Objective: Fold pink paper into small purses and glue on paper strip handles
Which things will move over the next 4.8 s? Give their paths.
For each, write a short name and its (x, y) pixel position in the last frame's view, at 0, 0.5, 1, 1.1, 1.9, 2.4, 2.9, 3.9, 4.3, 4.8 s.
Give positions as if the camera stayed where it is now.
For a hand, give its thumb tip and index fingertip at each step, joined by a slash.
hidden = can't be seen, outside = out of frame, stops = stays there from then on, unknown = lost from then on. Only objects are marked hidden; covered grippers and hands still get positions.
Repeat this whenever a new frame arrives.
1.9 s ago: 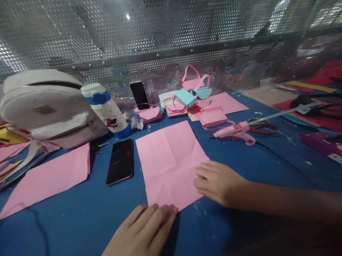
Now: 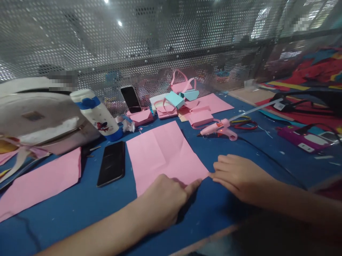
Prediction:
creased pink paper sheet: (163, 156) (163, 167) (164, 168) (163, 169) (191, 243) outside (195, 211) (198, 204) (189, 194) (185, 188)
left hand: (174, 202)/(200, 179) (120, 255)/(153, 212) (111, 234)/(137, 224) (127, 212)/(149, 203) (236, 220)/(203, 215) (191, 218)/(185, 186) (161, 192)/(147, 189) (155, 174)/(159, 176) (151, 174)/(163, 173) (140, 181)/(151, 179)
right hand: (214, 176)/(214, 184) (215, 179)/(218, 186) (218, 175)/(219, 183) (219, 174)/(218, 180) (240, 193)/(220, 173) (184, 184)/(182, 182) (190, 162)/(200, 158) (174, 163)/(170, 168) (170, 164)/(164, 171) (169, 169)/(165, 171)

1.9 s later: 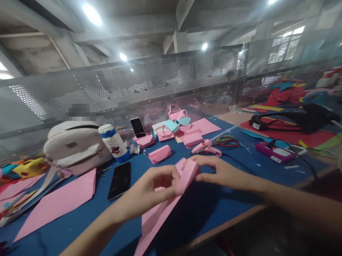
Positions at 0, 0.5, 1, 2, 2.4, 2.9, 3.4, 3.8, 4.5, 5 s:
creased pink paper sheet: (167, 206) (200, 221) (182, 211) (188, 210) (181, 202) (177, 196) (181, 197) (181, 197) (183, 195) (182, 194)
left hand: (186, 190)/(174, 192) (166, 190)/(170, 183) (157, 196)/(148, 196) (155, 186)/(158, 188) (152, 187)/(161, 186) (143, 191)/(151, 191) (148, 194)/(158, 187) (155, 199)/(163, 188) (154, 198)/(163, 187) (153, 186)/(158, 182)
right hand: (193, 180)/(191, 175) (165, 176)/(166, 177) (179, 173)/(187, 170) (170, 177)/(166, 181) (167, 178)/(162, 184) (166, 182)/(163, 184) (168, 177)/(167, 181) (173, 181)/(171, 181) (182, 173)/(183, 175) (177, 167)/(178, 171)

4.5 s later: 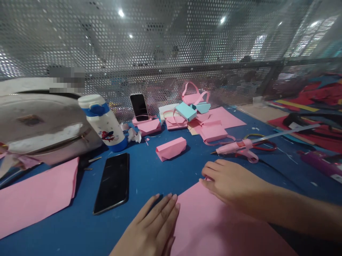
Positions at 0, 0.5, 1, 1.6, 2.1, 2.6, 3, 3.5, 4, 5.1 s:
creased pink paper sheet: (219, 228) (217, 224) (208, 235) (211, 240) (210, 247) (213, 252) (216, 255) outside outside outside
left hand: (171, 227)/(183, 207) (168, 205)/(175, 196) (179, 183)/(182, 185) (196, 188)/(198, 188) (202, 185)/(195, 195) (205, 191)/(184, 205) (211, 191)/(187, 205) (208, 191)/(188, 209) (203, 185)/(182, 203) (155, 239)/outside
right hand: (208, 183)/(208, 185) (199, 172)/(201, 179) (199, 171)/(197, 175) (204, 182)/(203, 183) (205, 175)/(203, 178) (201, 190)/(200, 186) (201, 192)/(203, 190) (207, 183)/(210, 187) (219, 165)/(215, 166) (222, 175)/(224, 178)

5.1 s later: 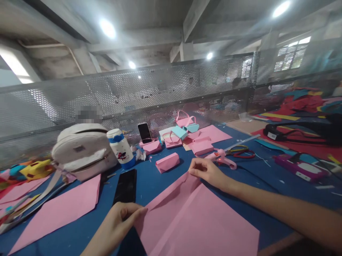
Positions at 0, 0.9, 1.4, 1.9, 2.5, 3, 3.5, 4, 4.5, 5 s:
creased pink paper sheet: (197, 224) (199, 196) (208, 225) (210, 219) (213, 217) (215, 218) (213, 218) (208, 210) (208, 208) (206, 207)
left hand: (149, 206)/(142, 230) (162, 185)/(179, 185) (182, 198)/(180, 191) (178, 190)/(172, 194) (176, 191)/(173, 200) (176, 193)/(172, 205) (175, 191)/(171, 201) (173, 189)/(171, 201) (174, 190)/(168, 200) (173, 188)/(168, 197)
right hand: (187, 170)/(194, 174) outside (176, 188)/(174, 179) (176, 187)/(174, 190) (176, 193)/(178, 200) (177, 194)/(178, 200) (176, 193)/(178, 197) (176, 192)/(178, 195) (176, 189)/(178, 193) (176, 186)/(179, 189)

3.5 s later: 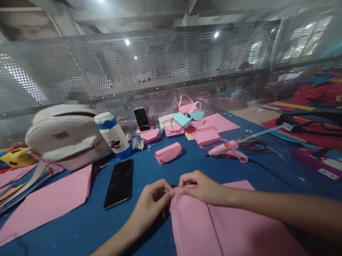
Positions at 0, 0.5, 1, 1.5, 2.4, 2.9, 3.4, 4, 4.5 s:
creased pink paper sheet: (227, 225) (220, 214) (219, 211) (218, 211) (205, 207) (206, 205) (203, 202) (202, 199) (201, 200)
left hand: (179, 190)/(173, 199) (176, 187)/(173, 199) (178, 187)/(169, 197) (177, 186)/(170, 195) (170, 182)/(162, 189) (170, 189)/(163, 192) (170, 191)/(163, 193) (167, 190)/(162, 194) (166, 193)/(161, 196)
right hand: (179, 191)/(182, 195) (179, 189)/(182, 193) (179, 186)/(182, 190) (179, 182)/(183, 186) (181, 181)/(187, 181) (182, 178)/(188, 179) (182, 176)/(187, 178) (182, 174)/(188, 177) (182, 173)/(188, 175)

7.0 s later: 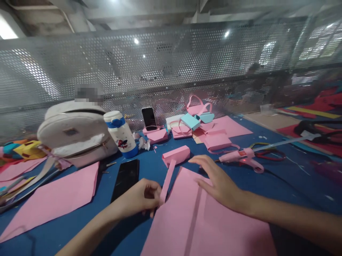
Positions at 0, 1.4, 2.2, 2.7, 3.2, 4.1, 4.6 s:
creased pink paper sheet: (208, 222) (208, 230) (211, 233) outside outside (157, 247) (152, 228)
left hand: (166, 205)/(157, 205) (156, 217)/(152, 220) (159, 212)/(155, 215) (167, 216)/(161, 199) unknown
right hand: (195, 179)/(188, 169) (191, 250)/(169, 216) (189, 236)/(171, 215) (177, 210)/(173, 204) (196, 190)/(198, 194) (185, 207)/(194, 212) (185, 202)/(192, 211)

